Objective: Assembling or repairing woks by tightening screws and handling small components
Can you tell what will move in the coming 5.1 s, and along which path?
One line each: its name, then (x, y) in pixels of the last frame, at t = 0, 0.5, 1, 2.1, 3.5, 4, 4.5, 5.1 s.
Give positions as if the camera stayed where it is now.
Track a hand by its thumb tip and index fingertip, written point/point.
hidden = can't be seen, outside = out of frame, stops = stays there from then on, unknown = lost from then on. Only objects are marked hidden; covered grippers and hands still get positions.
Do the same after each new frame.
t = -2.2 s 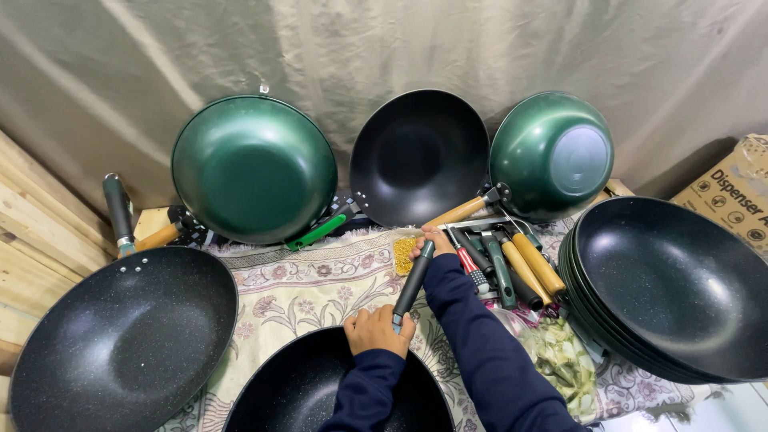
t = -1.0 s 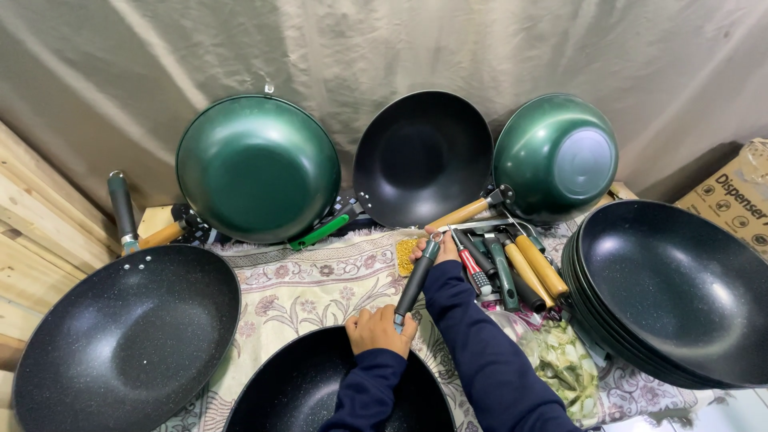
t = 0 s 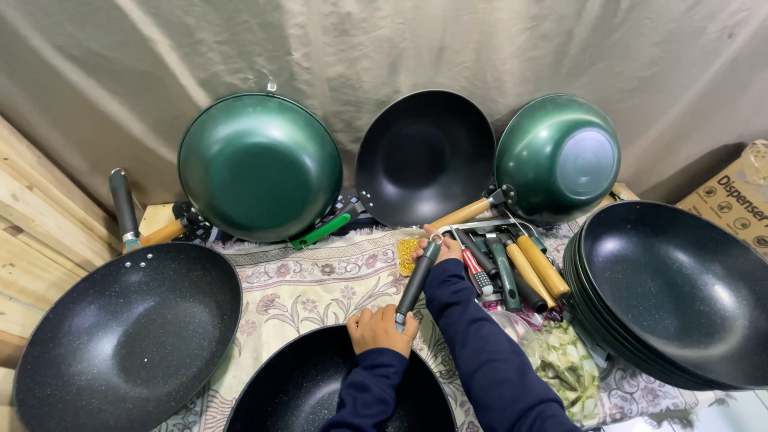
right hand: (441, 236)/(424, 226) (439, 232)/(424, 227) (427, 235)/(426, 227) (441, 231)/(427, 223) (445, 234)/(420, 225) (436, 228)/(429, 235) (426, 235)/(425, 238) (439, 229)/(425, 229)

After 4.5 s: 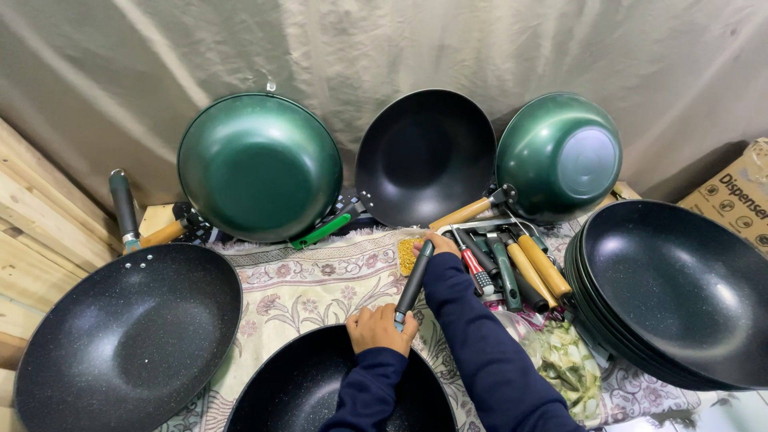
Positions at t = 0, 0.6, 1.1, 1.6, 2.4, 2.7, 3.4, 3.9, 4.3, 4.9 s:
right hand: (426, 235)/(425, 238) (440, 229)/(426, 228) (425, 233)/(421, 233) (437, 230)/(423, 223) (439, 230)/(425, 229) (426, 229)/(426, 234) (441, 228)/(429, 234) (434, 224)/(425, 237) (427, 228)/(438, 249) (446, 231)/(421, 223)

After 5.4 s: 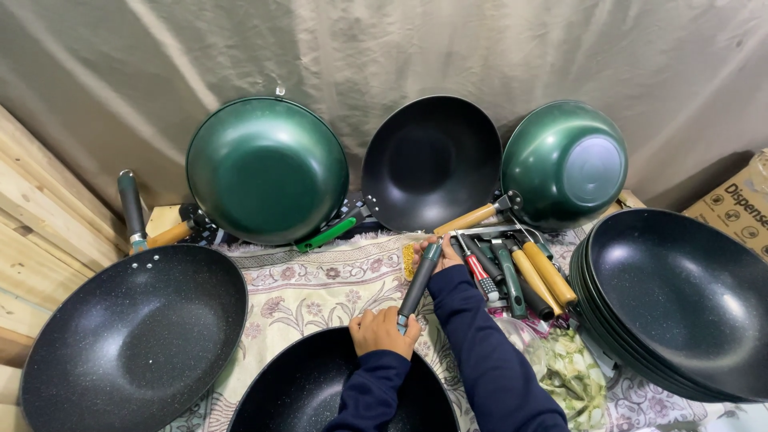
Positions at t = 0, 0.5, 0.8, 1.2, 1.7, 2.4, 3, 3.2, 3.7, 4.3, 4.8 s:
right hand: (448, 231)/(434, 241) (432, 228)/(439, 248) (429, 227)/(438, 253) (430, 229)/(416, 237) (431, 230)/(422, 241) (430, 235)/(424, 248) (433, 233)/(416, 234) (432, 234)/(415, 243) (430, 238)/(423, 245) (434, 238)/(422, 249) (434, 241)/(424, 255)

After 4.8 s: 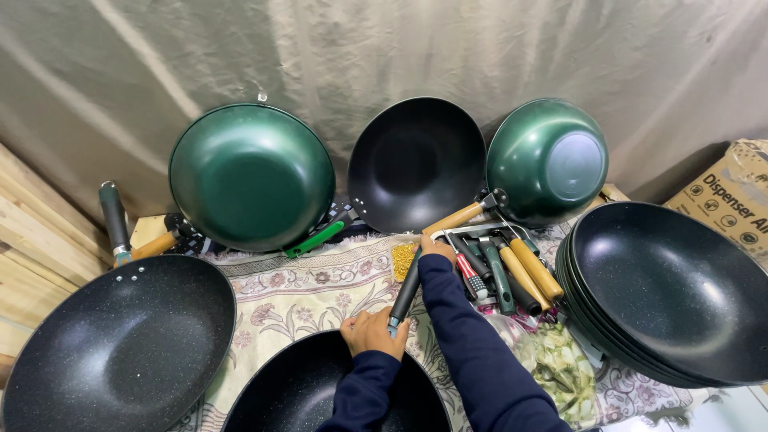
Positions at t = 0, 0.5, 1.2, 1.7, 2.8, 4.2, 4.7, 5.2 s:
black speckled wok with grey-green handle: (330, 394) (331, 394) (336, 391) (344, 361) (339, 374) stops
small gold pin: hidden hidden hidden hidden hidden (408, 254) (402, 292) (401, 302)
left hand: (408, 321)/(394, 314) (408, 320)/(394, 315) (415, 322)/(402, 314) (432, 299)/(420, 293) (393, 261)/(393, 257) (411, 258)/(409, 258) (387, 295)/(391, 297) (388, 310)/(398, 314)
right hand: (423, 240)/(414, 254) (425, 237)/(414, 252) (436, 238)/(437, 242) (421, 234)/(425, 232) (396, 247)/(396, 249) (403, 263)/(403, 251) (413, 285)/(410, 289) (416, 287)/(412, 299)

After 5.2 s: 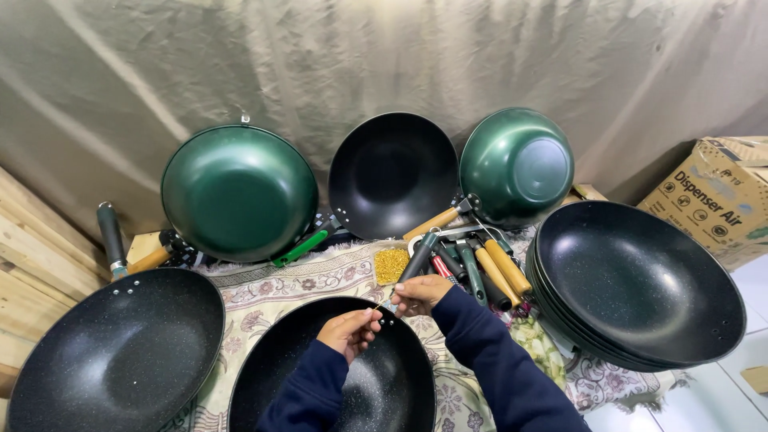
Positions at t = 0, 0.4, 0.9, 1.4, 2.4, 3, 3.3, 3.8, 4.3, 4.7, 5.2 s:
small gold pin: (383, 302) (392, 304) (406, 312) (444, 300) hidden hidden hidden hidden hidden hidden hidden
left hand: (370, 310)/(380, 315) (380, 304)/(382, 306) (408, 315)/(400, 316) (441, 302)/(441, 302) (459, 319)/(453, 321) (445, 331)/(441, 333) (439, 324)/(436, 327) (460, 317)/(455, 316) (460, 318)/(454, 317) (451, 312)/(450, 312) (447, 315)/(447, 313)
right hand: (397, 288)/(394, 300) (414, 297)/(412, 295) (428, 285)/(431, 282) (439, 291)/(440, 288) (480, 311)/(477, 305) (474, 306)/(472, 292) (480, 306)/(478, 304) (492, 331)/(481, 326) (483, 329)/(486, 328) (492, 322)/(494, 322) (509, 301)/(512, 303)

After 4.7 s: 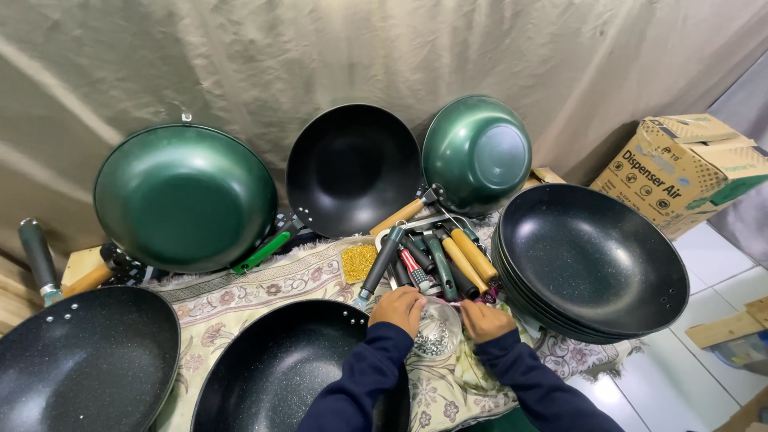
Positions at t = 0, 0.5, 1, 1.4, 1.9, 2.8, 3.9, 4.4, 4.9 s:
small gold pin: hidden hidden hidden (409, 285) (413, 279) (407, 279) (324, 315) (326, 314) (330, 307)
small grey and green tags: hidden (469, 292) (446, 271) (442, 258) (422, 267) (423, 274) (342, 332) (332, 325) (335, 322)
left hand: (421, 300)/(421, 299) (418, 303)/(418, 301) (421, 298)/(418, 299) (418, 285)/(419, 282) (416, 277)/(416, 278) (411, 277)/(411, 277) (336, 328)/(337, 329) stops
right hand: (462, 306)/(464, 305) (476, 283)/(480, 285) (457, 269)/(456, 257) (443, 263)/(450, 255) (426, 274)/(436, 254) (415, 280)/(427, 255) (332, 313)/(319, 315) (323, 316)/(326, 313) (336, 297)/(334, 295)

